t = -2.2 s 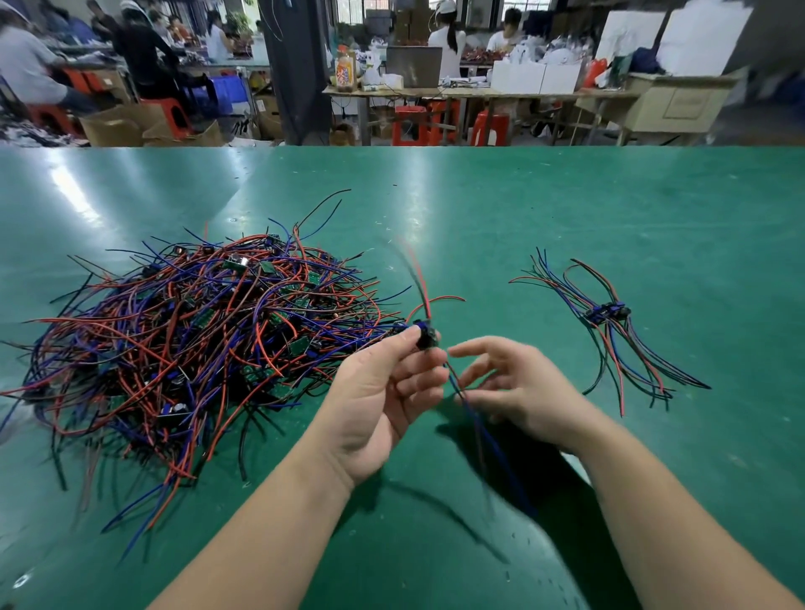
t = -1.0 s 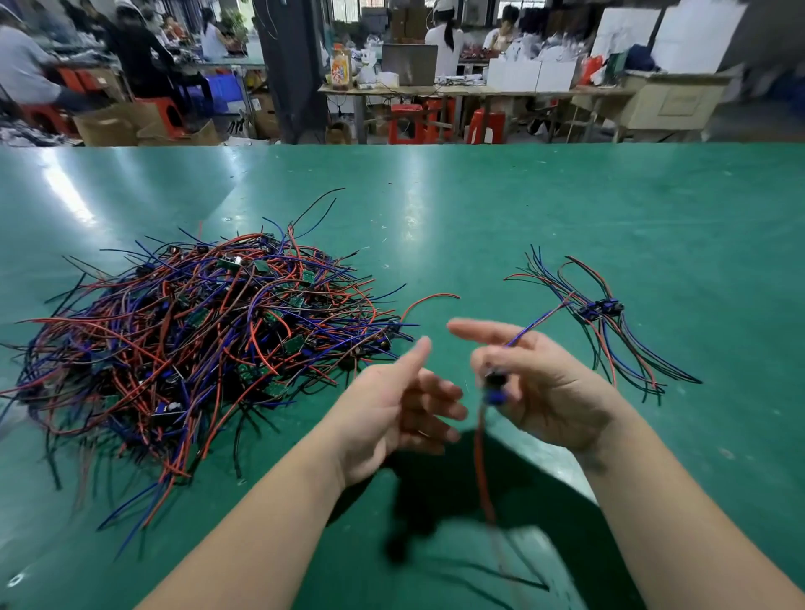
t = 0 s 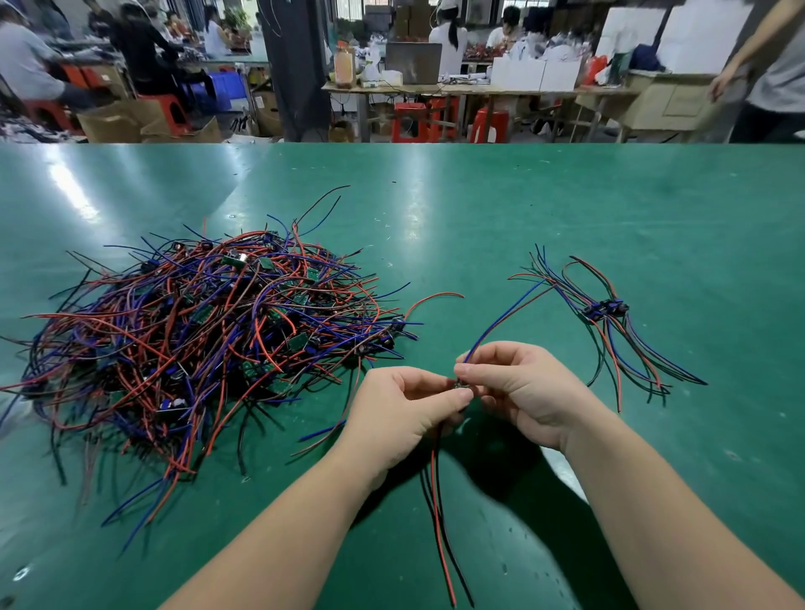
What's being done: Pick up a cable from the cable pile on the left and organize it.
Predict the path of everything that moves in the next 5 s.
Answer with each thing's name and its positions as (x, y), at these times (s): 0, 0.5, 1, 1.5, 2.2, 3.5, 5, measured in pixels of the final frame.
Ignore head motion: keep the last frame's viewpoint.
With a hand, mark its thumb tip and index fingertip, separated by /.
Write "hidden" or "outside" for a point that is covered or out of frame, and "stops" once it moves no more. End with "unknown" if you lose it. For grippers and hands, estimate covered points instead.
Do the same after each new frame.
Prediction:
small circuit module with red, blue and black wires: (460, 387) (459, 384) (486, 414) (491, 424) (447, 358) (480, 414) (449, 346)
left hand: (472, 394)/(467, 391) (469, 393)/(461, 393) (496, 427)/(486, 424) (501, 437)/(486, 427) (459, 366)/(452, 362) (486, 423)/(478, 422) (430, 345)/(451, 348)
right hand: (451, 373)/(463, 365) (453, 362)/(456, 361) (520, 314)/(526, 305) (547, 293)/(551, 309) (537, 321)/(527, 319) (511, 319)/(512, 317) (437, 360)/(458, 362)

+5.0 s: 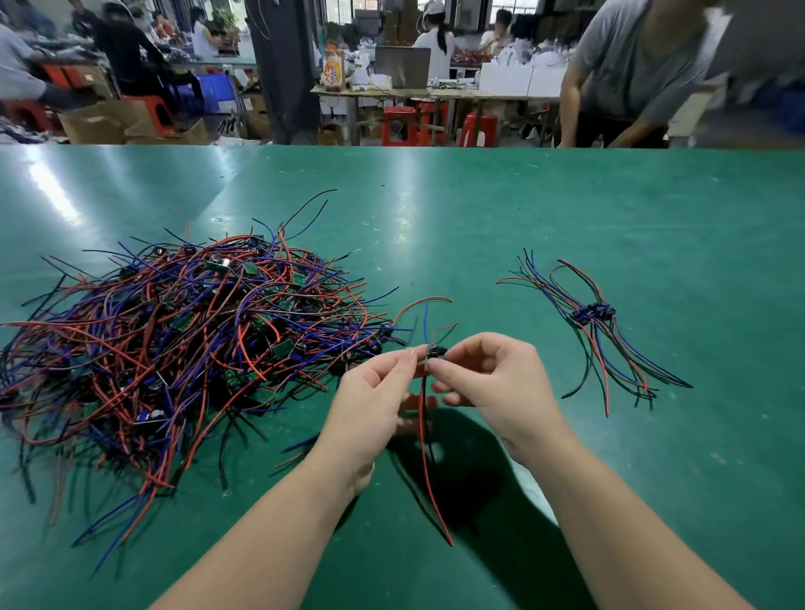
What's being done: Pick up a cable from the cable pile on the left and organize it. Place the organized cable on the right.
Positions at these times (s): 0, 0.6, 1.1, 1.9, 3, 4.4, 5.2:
small circuit module with red, blue and black wires: (435, 353) (641, 233) (611, 309) stops
small green circuit module with red and blue wires: (385, 332) (385, 332) (385, 332) (385, 332) (379, 317) (469, 347) (455, 328)
left hand: (417, 351)/(438, 354) (438, 363)/(434, 378) (434, 363)/(434, 377) (433, 363)/(438, 378) (338, 328)/(331, 328) (407, 343)/(406, 371) (432, 360)/(444, 369)
right hand: (425, 366)/(446, 368) (638, 237)/(649, 227) (622, 308)/(614, 305) (578, 302)/(601, 322) (435, 387)/(418, 385) (481, 322)/(467, 322) (498, 319)/(488, 306)

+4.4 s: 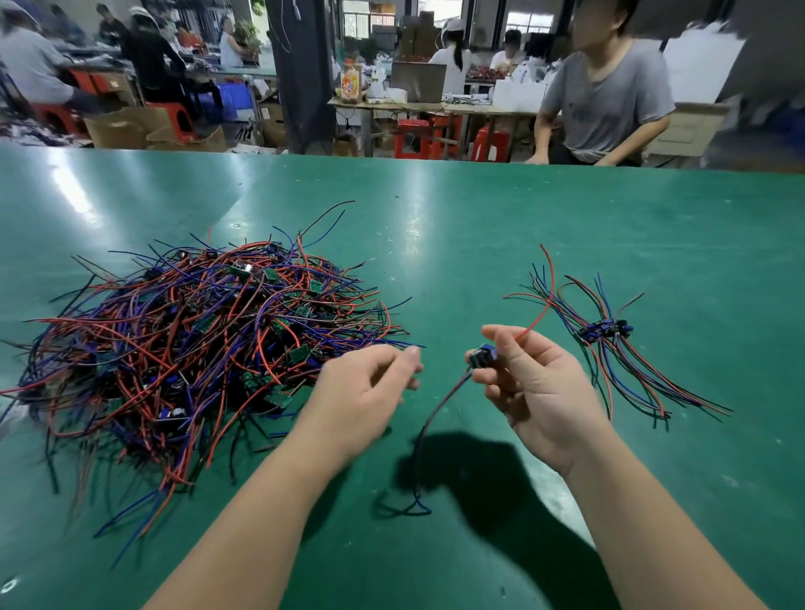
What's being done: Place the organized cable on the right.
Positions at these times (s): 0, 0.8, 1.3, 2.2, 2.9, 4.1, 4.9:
small green circuit module with red and blue wires: (482, 358) (469, 340) (447, 321) (471, 360) (466, 333) (439, 251) (439, 251)
small circuit module with red, blue and black wires: hidden hidden hidden hidden hidden (367, 359) (430, 360)
left hand: (422, 352)/(420, 379) (447, 370)/(458, 379) (426, 350)/(440, 356) (458, 384)/(468, 394) (451, 385)/(450, 355) (389, 373)/(388, 354) (440, 373)/(412, 305)
right hand: (496, 335)/(481, 334) (513, 333)/(504, 320) (544, 313)/(562, 285) (481, 350)/(493, 330) (475, 374)/(478, 346) (425, 397)/(415, 390) (444, 361)/(433, 355)

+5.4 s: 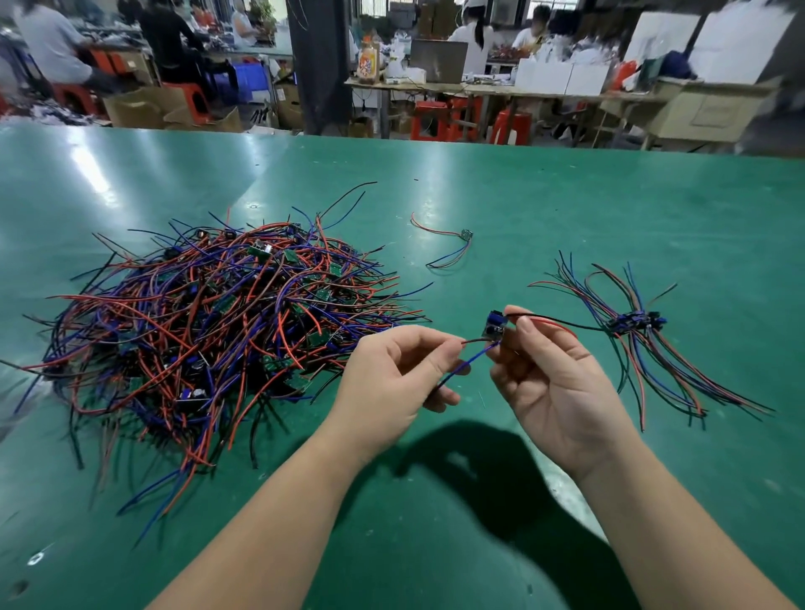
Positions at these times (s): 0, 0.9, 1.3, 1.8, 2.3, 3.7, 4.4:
small circuit module with red, blue and black wires: (494, 327) (470, 369) (465, 388) (483, 401) (469, 397) (489, 407) (470, 399)
left hand: (458, 345)/(464, 349) (481, 373)/(484, 364) (479, 382)/(477, 387) (493, 400)/(487, 408) (477, 398)/(472, 406) (499, 409)/(492, 416) (489, 377)/(488, 386)
right hand: (517, 325)/(505, 313) (504, 345)/(495, 334) (484, 363)/(473, 361) (559, 324)/(549, 321) (582, 311)/(578, 319) (571, 313)/(572, 320) (571, 310)/(546, 314)

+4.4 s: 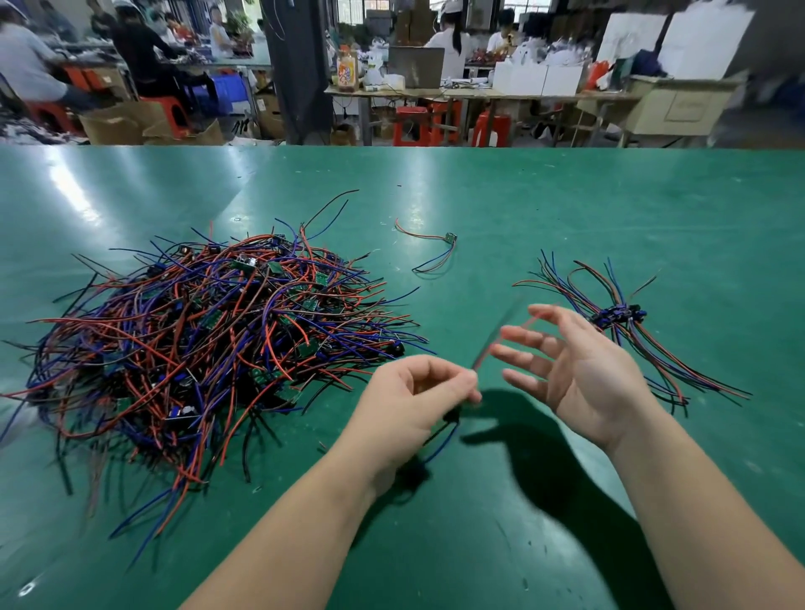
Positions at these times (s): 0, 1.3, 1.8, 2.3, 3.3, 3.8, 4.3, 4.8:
small circuit module with red, blue and black wires: (458, 400) (497, 349) (467, 373) (486, 405) (484, 404) (499, 432) (498, 406) (475, 364)
left hand: (476, 377)/(475, 386) (429, 323)/(399, 367) (483, 389)/(476, 388) (499, 421)/(493, 420) (498, 412)/(488, 417) (511, 449)/(495, 443) (513, 419)/(490, 415) (479, 418)/(496, 369)
right hand: (553, 308)/(529, 313) (502, 335)/(502, 337) (474, 362)/(467, 370) (503, 350)/(502, 344) (469, 368)/(454, 372) (544, 327)/(545, 324) (545, 320)/(536, 346) (466, 370)/(472, 374)

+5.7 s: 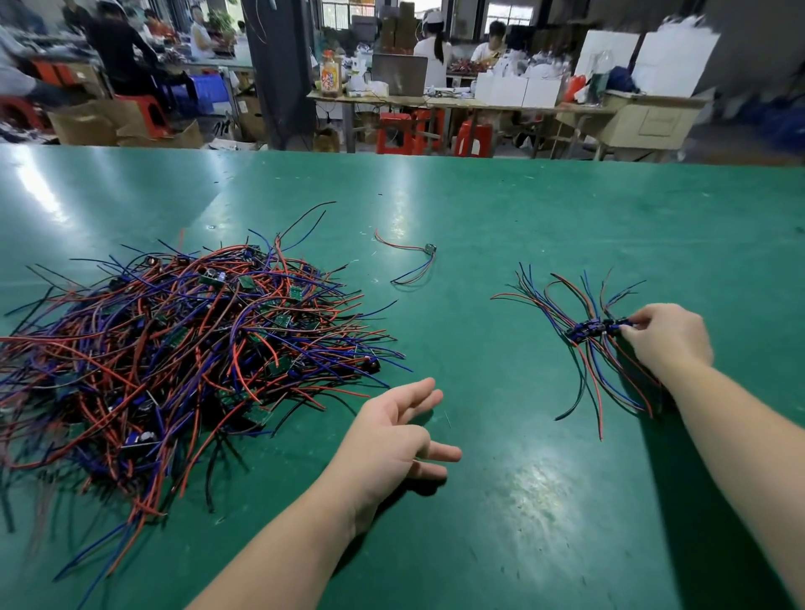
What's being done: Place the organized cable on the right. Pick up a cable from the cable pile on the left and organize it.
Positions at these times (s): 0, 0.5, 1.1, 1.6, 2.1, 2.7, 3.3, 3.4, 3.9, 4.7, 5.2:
left hand: (411, 450)/(433, 383) (429, 467)/(445, 392) (420, 472)/(459, 399) (399, 432)/(446, 384) (352, 391)/(350, 337) (352, 388)/(348, 331) (347, 390)/(334, 337) (352, 393)/(341, 344) (302, 352)/(309, 312) (232, 307)/(237, 345) (244, 331)/(236, 333)
right hand: (623, 326)/(628, 326) (650, 345)/(622, 314) (668, 357)/(628, 344) (648, 342)/(621, 329) (595, 371)/(597, 338) (623, 313)/(622, 311) (634, 306)/(625, 299) (617, 296)/(608, 285) (455, 396)/(438, 395) (460, 404)/(441, 403) (460, 404)/(442, 402)

